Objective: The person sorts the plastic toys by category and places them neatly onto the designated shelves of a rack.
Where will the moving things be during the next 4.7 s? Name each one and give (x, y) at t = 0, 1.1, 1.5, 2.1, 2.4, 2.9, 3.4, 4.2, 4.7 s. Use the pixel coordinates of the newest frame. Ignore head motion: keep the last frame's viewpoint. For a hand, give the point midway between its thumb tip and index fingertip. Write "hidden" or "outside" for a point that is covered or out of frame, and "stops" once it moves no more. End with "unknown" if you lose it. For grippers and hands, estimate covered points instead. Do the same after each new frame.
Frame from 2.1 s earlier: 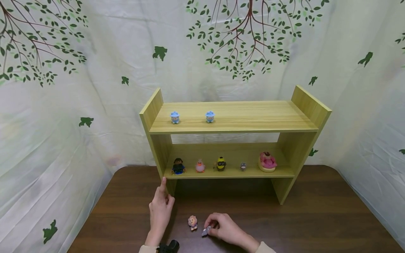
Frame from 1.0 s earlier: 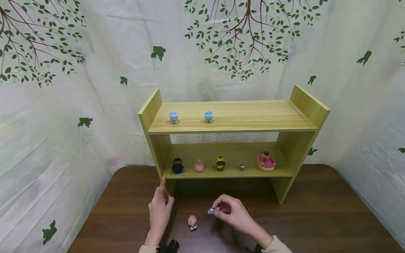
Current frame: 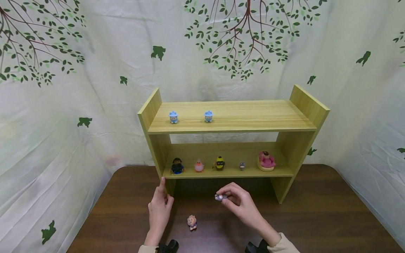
small gray donkey figurine: (220, 197) (231, 185) (233, 180) (237, 165) (237, 159) (239, 148) (240, 134) (240, 117) (240, 111)
right hand: (213, 196) (222, 185) (226, 180) (230, 166) (230, 160) (232, 149) (234, 135) (234, 116) (234, 110)

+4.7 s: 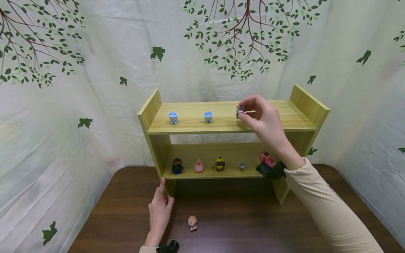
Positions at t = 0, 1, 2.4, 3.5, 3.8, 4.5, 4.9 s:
right hand: (234, 111) (231, 113) (243, 110) (237, 137) (234, 148) (226, 169) (218, 182)

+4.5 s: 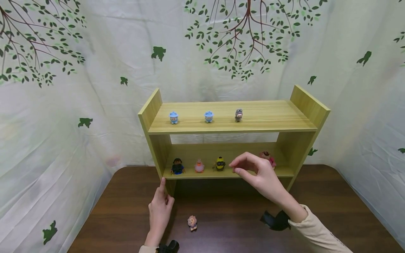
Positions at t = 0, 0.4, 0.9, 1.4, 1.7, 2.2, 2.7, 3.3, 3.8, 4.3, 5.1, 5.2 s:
right hand: (227, 169) (219, 182) (210, 199) (205, 209) (202, 214) (196, 220) (191, 220) (186, 222) (184, 222) (186, 224) (191, 225) (192, 223)

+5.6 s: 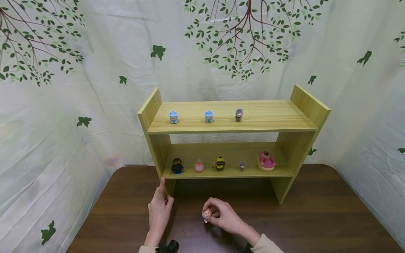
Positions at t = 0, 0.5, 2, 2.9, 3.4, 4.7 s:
pink sheep figurine: (207, 215) (215, 209) (230, 190) (243, 178) (248, 171) (261, 155)
right hand: (199, 215) (207, 208) (222, 189) (235, 176) (241, 170) (254, 155)

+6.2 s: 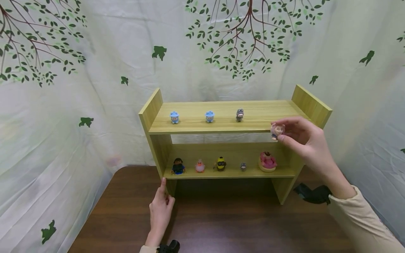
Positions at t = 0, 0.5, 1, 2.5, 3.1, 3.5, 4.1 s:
pink sheep figurine: (277, 131) (284, 121) (285, 113) (278, 114) stops
right hand: (271, 131) (277, 120) (277, 113) (271, 112) (279, 110) (285, 116) (288, 134)

